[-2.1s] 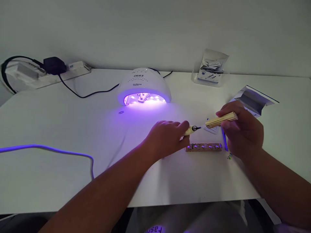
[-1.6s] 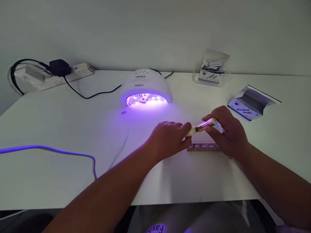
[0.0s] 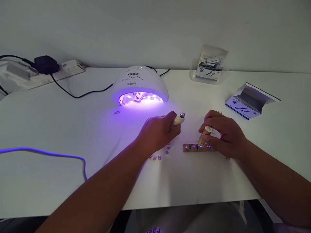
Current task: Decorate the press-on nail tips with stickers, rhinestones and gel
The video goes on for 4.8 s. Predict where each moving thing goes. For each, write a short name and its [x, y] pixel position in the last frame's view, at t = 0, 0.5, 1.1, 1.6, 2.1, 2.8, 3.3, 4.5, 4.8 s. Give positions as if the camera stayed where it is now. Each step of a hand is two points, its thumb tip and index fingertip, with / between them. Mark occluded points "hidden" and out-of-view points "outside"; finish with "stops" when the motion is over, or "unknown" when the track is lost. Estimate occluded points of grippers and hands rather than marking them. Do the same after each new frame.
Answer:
cream gel polish bottle: [178, 120] [179, 120] [183, 124] [187, 126] [187, 126] [185, 127] [185, 126] stops
gold cap with brush: [205, 136] [204, 135] [217, 120] [217, 116] [202, 120] [189, 120] [188, 118] [191, 120] [191, 121]
left hand: [176, 125]/[172, 127] [177, 125]/[173, 126] [183, 128]/[181, 126] [186, 130]/[184, 127] [186, 130]/[184, 127] [186, 131]/[184, 129] stops
right hand: [201, 136]/[202, 139] [200, 134]/[200, 137] [216, 117]/[211, 118] [215, 117]/[211, 113] [198, 121]/[196, 119] [223, 112]/[218, 102] [230, 135]/[218, 135] [228, 134]/[227, 134] [223, 128]/[223, 130]

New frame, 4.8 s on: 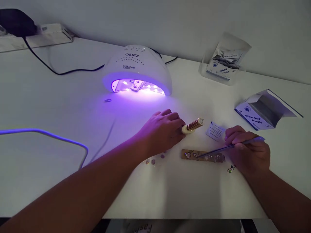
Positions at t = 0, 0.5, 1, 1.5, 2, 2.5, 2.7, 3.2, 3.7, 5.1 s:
blue tweezers: [232, 147] [231, 145] [232, 145] [233, 145] [235, 147] [235, 149] [234, 148] [235, 148] [233, 145] [270, 142]
left hand: [185, 134]/[184, 129] [185, 134]/[183, 129] [185, 133]/[183, 129] [185, 133]/[183, 130] [185, 133]/[183, 130] [184, 132]/[183, 130] [184, 132]/[183, 130] [173, 148]/[173, 148] [182, 149]/[181, 152] [178, 158]/[176, 157]
right hand: [235, 143]/[233, 145] [235, 142]/[235, 144] [235, 143]/[236, 143] [235, 145]/[236, 144] [236, 147]/[237, 146] [234, 150]/[234, 149] [234, 150]/[235, 147] [234, 146]/[237, 145] [235, 146]/[235, 145] [257, 136]/[258, 133]

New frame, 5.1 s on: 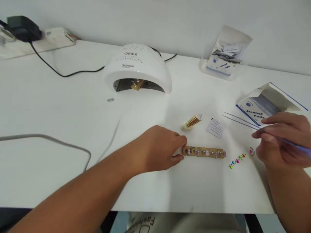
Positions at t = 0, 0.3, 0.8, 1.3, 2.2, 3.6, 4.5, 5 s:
gold cap with brush: [194, 120] [194, 120] [195, 120] [196, 120] [202, 125] [217, 141] [221, 136] [219, 138]
blue tweezers: [267, 133] [239, 131] [233, 130] stops
left hand: [179, 154]/[177, 153] [170, 132]/[171, 130] [182, 136]/[186, 121] [188, 132]/[183, 132] [182, 132]/[178, 132] [184, 130]/[177, 131] stops
right hand: [258, 131]/[259, 127] [237, 131]/[227, 131] [232, 134]/[221, 135] [226, 128]/[225, 117] [195, 125]/[196, 125] [215, 136]/[215, 140] [219, 132]/[218, 136] [215, 133]/[215, 137]

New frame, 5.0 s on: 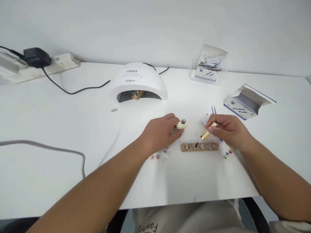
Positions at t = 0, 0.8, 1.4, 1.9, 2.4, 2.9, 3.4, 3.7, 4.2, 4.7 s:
cream gel polish bottle: [180, 125] [180, 126] [185, 129] [187, 129] [187, 130] [187, 129] [182, 127] stops
gold cap with brush: [209, 131] [213, 126] [223, 120] [213, 124] [203, 127] [216, 121] [221, 129] [215, 131] [215, 127] [215, 130]
right hand: [206, 127]/[207, 131] [210, 123]/[211, 126] [225, 119]/[220, 118] [213, 123]/[209, 121] [202, 127]/[201, 126] [215, 121]/[213, 120] [220, 124]/[219, 128] [214, 127]/[214, 132] [213, 123]/[214, 128] [212, 126]/[214, 131]

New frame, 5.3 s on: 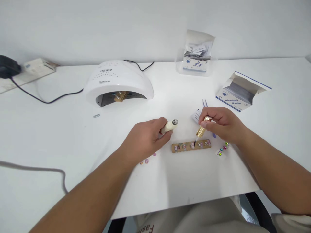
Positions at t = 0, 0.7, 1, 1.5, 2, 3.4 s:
cream gel polish bottle: [169, 126] [169, 126] [169, 126] [169, 126] [171, 128] [176, 129]
gold cap with brush: [204, 127] [204, 128] [205, 124] [203, 127] [219, 112] [190, 126]
right hand: [201, 123]/[202, 128] [201, 124]/[203, 129] [202, 120]/[203, 125] [200, 123]/[202, 128] [220, 108]/[215, 111] [188, 127]/[188, 125]

